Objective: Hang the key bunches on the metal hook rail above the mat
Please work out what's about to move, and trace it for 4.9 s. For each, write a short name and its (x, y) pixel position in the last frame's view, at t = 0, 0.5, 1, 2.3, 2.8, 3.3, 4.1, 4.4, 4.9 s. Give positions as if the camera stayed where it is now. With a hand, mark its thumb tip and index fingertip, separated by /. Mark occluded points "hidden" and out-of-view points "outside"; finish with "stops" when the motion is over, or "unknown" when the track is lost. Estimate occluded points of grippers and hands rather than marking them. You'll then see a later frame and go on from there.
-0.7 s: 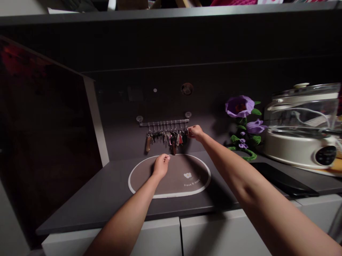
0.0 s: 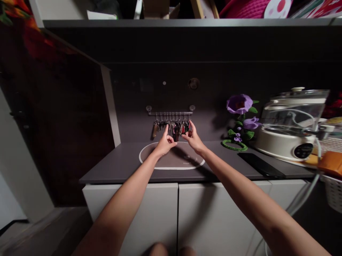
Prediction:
key bunch with brown fob: (155, 129) (155, 129) (155, 129) hidden hidden (162, 143) (149, 152) hidden hidden
key bunch with pink strap: (175, 130) (175, 130) (175, 130) (174, 126) (175, 112) (170, 148) (166, 151) stops
key bunch with black car fob: (186, 128) (186, 128) (186, 128) hidden (187, 112) (176, 142) (184, 153) stops
left hand: (177, 143)/(166, 125) (164, 164)/(156, 139) (160, 138)/(152, 128) unknown
right hand: (182, 135)/(189, 121) (180, 160)/(187, 138) (187, 135)/(193, 125) (184, 117)/(182, 117) (184, 108)/(186, 111) (173, 135)/(174, 136) (178, 149)/(176, 146) (174, 130)/(176, 147) (182, 138)/(181, 153)

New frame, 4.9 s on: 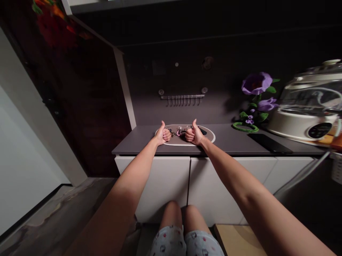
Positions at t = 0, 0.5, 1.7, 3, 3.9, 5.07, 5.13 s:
key bunch with brown fob: hidden hidden hidden (173, 131) (173, 129) (167, 110) (167, 110)
left hand: (162, 120)/(163, 133) (175, 125)/(173, 128) (173, 131)/(175, 131) (171, 127)/(173, 126) (172, 124)/(172, 126) (162, 124)/(163, 126) (162, 124)/(163, 126)
right hand: (195, 119)/(194, 133) (182, 120)/(183, 127) (178, 130)/(177, 131) (177, 126)/(176, 127) (175, 126)/(176, 127) (171, 102)/(171, 104) (172, 102)/(171, 104)

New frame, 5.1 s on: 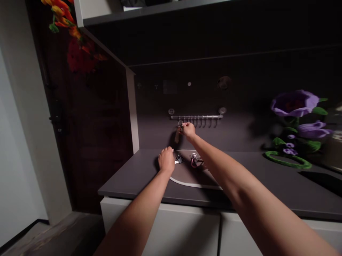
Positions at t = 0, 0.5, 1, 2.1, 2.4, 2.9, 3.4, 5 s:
small bunch of black-headed keys: hidden hidden hidden (182, 160) (181, 159) (182, 156) (182, 158) (185, 129)
left hand: (171, 150)/(172, 153) (172, 150)/(173, 153) (172, 151)/(174, 153) (179, 160)/(181, 158) (180, 160)/(182, 159) (181, 156)/(181, 157) (179, 152)/(180, 154) (176, 154)/(178, 156)
right hand: (182, 123)/(182, 125) (182, 126)/(180, 127) (183, 131)/(182, 131) (185, 163)/(182, 162) (185, 161)/(183, 162) (185, 154)/(184, 157) (184, 154)/(183, 155) (187, 125)/(187, 125)

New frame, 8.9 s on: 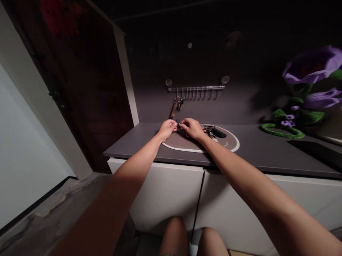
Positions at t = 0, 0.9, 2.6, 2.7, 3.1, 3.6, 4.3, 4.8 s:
small bunch of dark keys: (178, 124) (180, 124) (185, 102) stops
left hand: (176, 123)/(177, 124) (176, 124)/(177, 126) (172, 127)/(174, 129) (172, 127)/(174, 129) (172, 127)/(174, 129) (171, 127)/(173, 128) (175, 130)/(173, 128) (175, 132)/(174, 132)
right hand: (181, 125)/(181, 126) (183, 121)/(183, 122) (189, 95)/(189, 97) (189, 96)/(189, 98) (189, 99)/(189, 100) (188, 104)/(187, 105) (183, 128)/(182, 128) (182, 130)/(181, 130)

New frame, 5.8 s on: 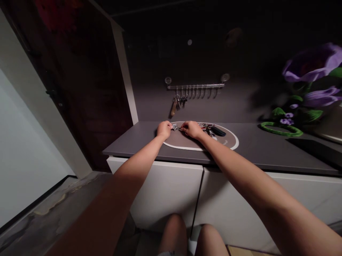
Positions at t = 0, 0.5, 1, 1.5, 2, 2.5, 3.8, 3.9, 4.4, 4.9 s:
small bunch of silver keys: (177, 128) (177, 126) (178, 123) (179, 121) (181, 122) (185, 121) (190, 100) (190, 101) stops
left hand: (172, 127)/(173, 127) (173, 123)/(174, 123) (179, 121)/(176, 122) (176, 121)/(176, 121) (179, 123)/(178, 123) (182, 127)/(181, 127) (178, 128)/(179, 128) stops
right hand: (181, 129)/(181, 129) (179, 127)/(180, 126) (179, 124)/(180, 123) (182, 121)/(181, 122) (184, 117)/(185, 118) (185, 116)/(184, 116) (193, 94)/(194, 94) (194, 95)/(195, 95) (194, 99)/(195, 98) (190, 114)/(189, 114)

